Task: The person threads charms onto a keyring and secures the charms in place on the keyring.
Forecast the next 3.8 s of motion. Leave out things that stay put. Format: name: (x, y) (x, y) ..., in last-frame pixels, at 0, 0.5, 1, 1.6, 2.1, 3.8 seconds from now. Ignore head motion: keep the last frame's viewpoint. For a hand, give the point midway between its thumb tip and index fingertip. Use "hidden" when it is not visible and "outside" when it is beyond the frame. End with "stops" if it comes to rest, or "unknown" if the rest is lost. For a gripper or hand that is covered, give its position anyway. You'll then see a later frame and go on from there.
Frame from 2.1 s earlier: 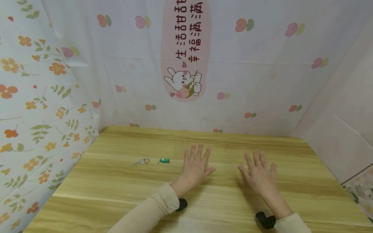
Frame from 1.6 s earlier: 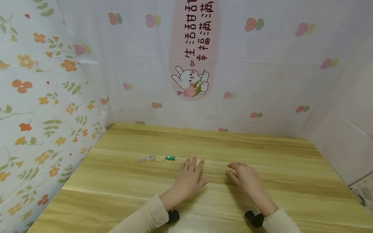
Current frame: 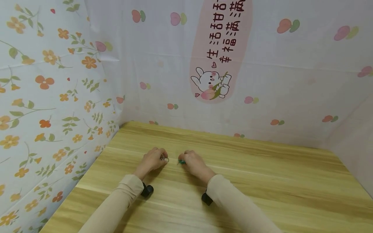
silver key on a keyring: (164, 160) (167, 161) (172, 166) (199, 163) (207, 169) (213, 175)
green can-shaped charm: (182, 162) (187, 164) (189, 165) (212, 161) (220, 166) (225, 171)
left hand: (168, 161) (170, 163) (177, 161) (200, 161) (207, 168) (214, 171)
right hand: (183, 164) (187, 166) (191, 167) (205, 162) (212, 166) (217, 169)

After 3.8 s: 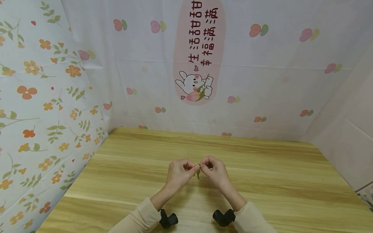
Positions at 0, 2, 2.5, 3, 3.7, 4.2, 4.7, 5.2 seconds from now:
silver key on a keyring: (198, 173) (203, 172) (204, 175) (204, 179) stops
left hand: (200, 169) (204, 170) (206, 174) (207, 176) stops

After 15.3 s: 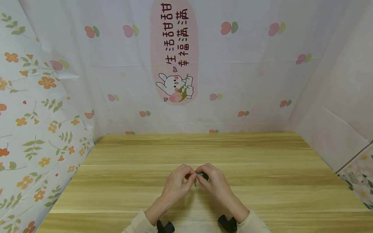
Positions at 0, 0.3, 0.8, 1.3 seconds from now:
green can-shaped charm: (203, 175) (205, 175) (207, 174) (211, 173)

